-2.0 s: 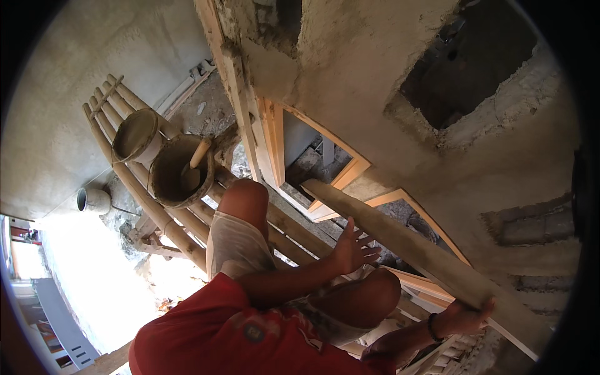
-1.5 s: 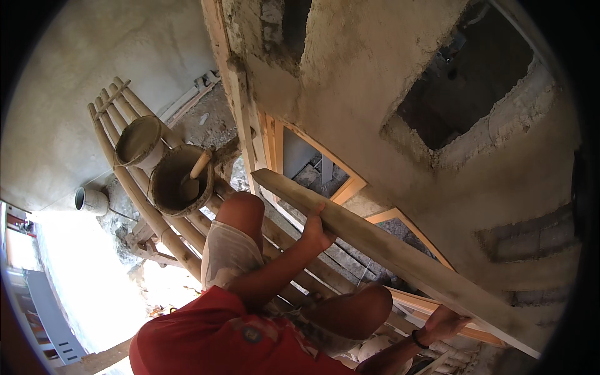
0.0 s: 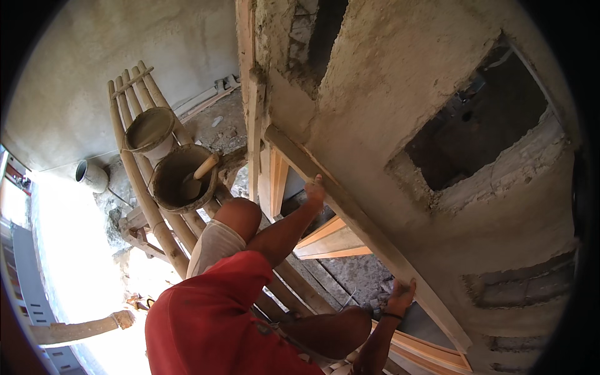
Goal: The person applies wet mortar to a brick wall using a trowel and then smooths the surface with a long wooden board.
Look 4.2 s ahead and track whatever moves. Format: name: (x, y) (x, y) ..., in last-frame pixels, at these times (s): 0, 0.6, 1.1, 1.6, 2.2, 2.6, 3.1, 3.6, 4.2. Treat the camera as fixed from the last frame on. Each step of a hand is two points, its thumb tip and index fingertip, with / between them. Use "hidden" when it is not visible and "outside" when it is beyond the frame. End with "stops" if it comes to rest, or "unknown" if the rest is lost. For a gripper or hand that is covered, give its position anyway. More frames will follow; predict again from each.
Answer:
long wooden screed board: (369, 232) (374, 224) (376, 222) (377, 220) (376, 215) (384, 216) (399, 219) (406, 215) (374, 239)
left hand: (319, 174)/(315, 179) (324, 162)/(320, 168) (326, 160)/(321, 166) (328, 155)/(322, 163) (324, 149)/(319, 158) (330, 147)/(324, 152) (350, 143)/(339, 155) (378, 156)/(364, 164) (315, 185)/(320, 191)
right hand: (416, 280)/(413, 274) (422, 279)/(419, 272) (425, 280)/(421, 274) (427, 279)/(424, 274) (427, 275)/(424, 270) (434, 280)/(430, 273) (444, 285)/(439, 279) (450, 297)/(445, 288) (459, 318)/(456, 309)

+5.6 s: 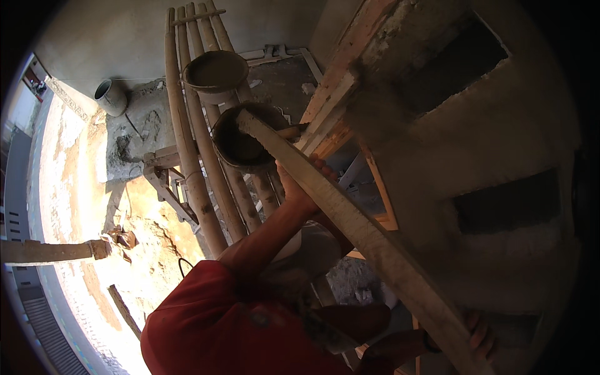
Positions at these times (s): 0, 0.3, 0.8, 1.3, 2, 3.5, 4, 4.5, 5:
long wooden screed board: (380, 246) (378, 236) (379, 219) (391, 209) (419, 201) outside outside outside outside
trowel with wooden handle: (286, 133) (286, 133) (286, 133) (286, 133) hidden (264, 139) (258, 142) (285, 135) (268, 129)
left hand: (280, 157)/(314, 159) (283, 158)/(309, 158) (281, 151)/(313, 149) (281, 155)/(318, 153) (288, 147)/(324, 157) outside outside outside outside
right hand: (470, 370)/(498, 340) (488, 353)/(511, 322) (501, 339)/(516, 309) (508, 327)/(523, 290) (540, 280)/(555, 267) (270, 141)/(272, 133) (270, 151)/(269, 145) (292, 163)/(296, 141) (273, 167)/(277, 129)

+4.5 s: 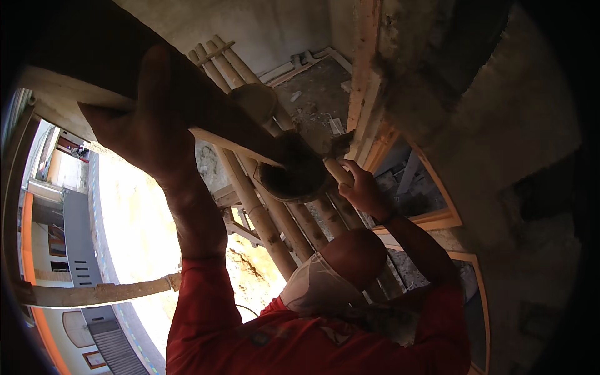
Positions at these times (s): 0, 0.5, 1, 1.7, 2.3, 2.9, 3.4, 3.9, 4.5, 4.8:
long wooden screed board: (150, 84) (179, 63) (163, 65) (307, 101) (500, 210) (475, 256) (481, 272) (457, 271) (451, 283) (457, 300)
trowel with wooden handle: (326, 161) (305, 166) (314, 174) (312, 180) stops
shorter mortar-caked wooden plank: (367, 112) (367, 112) (367, 112) (367, 112) (367, 112) (367, 112) (367, 112) (367, 112) (360, 124) (365, 134)
left hand: (155, 51)/(117, 53) (214, 20)/(124, 43) (187, 15)/(99, 35) unknown
right hand: (340, 186)/(340, 162) (320, 200)/(314, 163) (320, 193)/(319, 171) (409, 138)/(416, 101) unknown

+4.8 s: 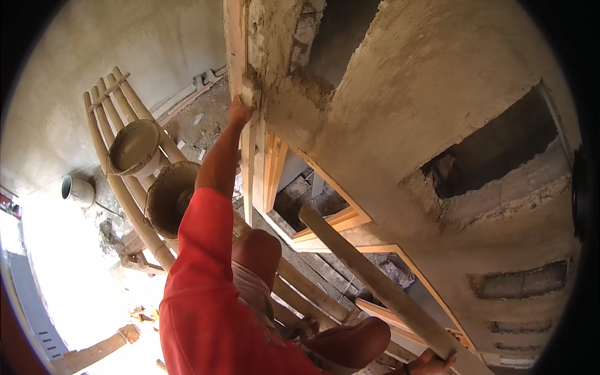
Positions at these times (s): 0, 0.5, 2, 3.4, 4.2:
long wooden screed board: (389, 292) (383, 293) (383, 296) (393, 281) (374, 244)
shorter mortar-caked wooden plank: (248, 150) (249, 158) (240, 172) (210, 173) (210, 173)
left hand: (257, 108)/(241, 96) (258, 115)/(239, 107) (237, 144)/(215, 131) (269, 193)/(241, 157) (312, 185)/(307, 191)
right hand: (454, 356)/(461, 342) (455, 356)/(463, 345) (454, 336)/(456, 322) (461, 325)/(462, 311) (423, 279)/(420, 269)

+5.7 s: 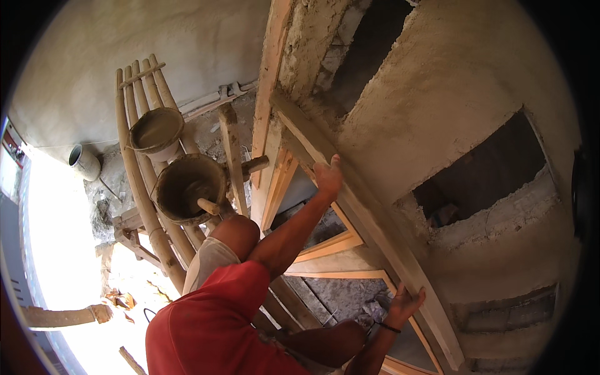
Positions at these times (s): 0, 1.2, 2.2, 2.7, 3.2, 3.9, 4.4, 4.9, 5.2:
long wooden screed board: (380, 223) (383, 209) (383, 214) (394, 191) (396, 189) (405, 187) (409, 192) (410, 183) (386, 202)
left hand: (337, 156)/(326, 166) (351, 146)/(339, 158) (351, 147)/(338, 157) (360, 120)/(343, 128) (363, 115)/(344, 122) (370, 106)/(350, 112) (378, 111)/(355, 117) (381, 100)/(354, 106) (357, 131)/(336, 137)
right hand: (425, 290)/(421, 281) (432, 289)/(428, 279) (428, 291)/(424, 282) (440, 283)/(434, 272) (438, 280)/(432, 268) (443, 281)/(439, 269) (445, 286)/(441, 274) (448, 279)/(443, 270) (428, 282)/(423, 274)

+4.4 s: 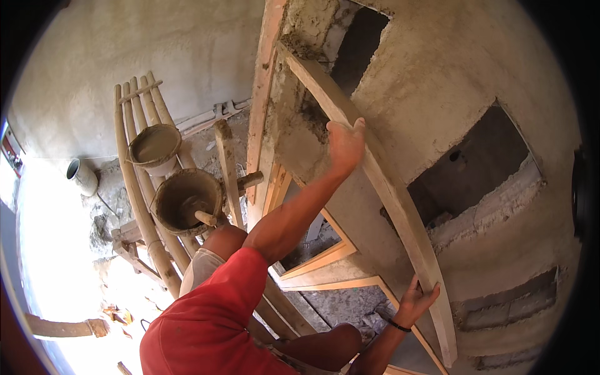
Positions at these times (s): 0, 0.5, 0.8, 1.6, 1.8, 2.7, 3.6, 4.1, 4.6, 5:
long wooden screed board: (396, 195) (396, 187) (375, 208) (350, 245) (351, 261) (355, 265) (304, 199) (309, 203) (320, 201) (312, 202)
trowel with wooden handle: (200, 216) (200, 216) (200, 216) (200, 216) (200, 216) (200, 216) (199, 217) (201, 216) (185, 206) (171, 223)
left hand: (362, 121)/(341, 128) (364, 110)/(340, 117) (344, 141)/(325, 148) (321, 198)/(313, 199) (321, 215)/(317, 214) (294, 215)/(309, 220) (213, 219)/(216, 219) (217, 229)/(214, 212) (184, 223)/(180, 215) (155, 240)/(151, 223)
right hand: (440, 284)/(435, 274) (442, 278)/(438, 270) (424, 283)/(418, 276) (400, 300)/(396, 293) (400, 315)/(395, 306) (482, 351)/(494, 339) (490, 223)/(500, 169) (503, 224)/(504, 172) (516, 235)/(515, 177) (490, 215)/(490, 164)

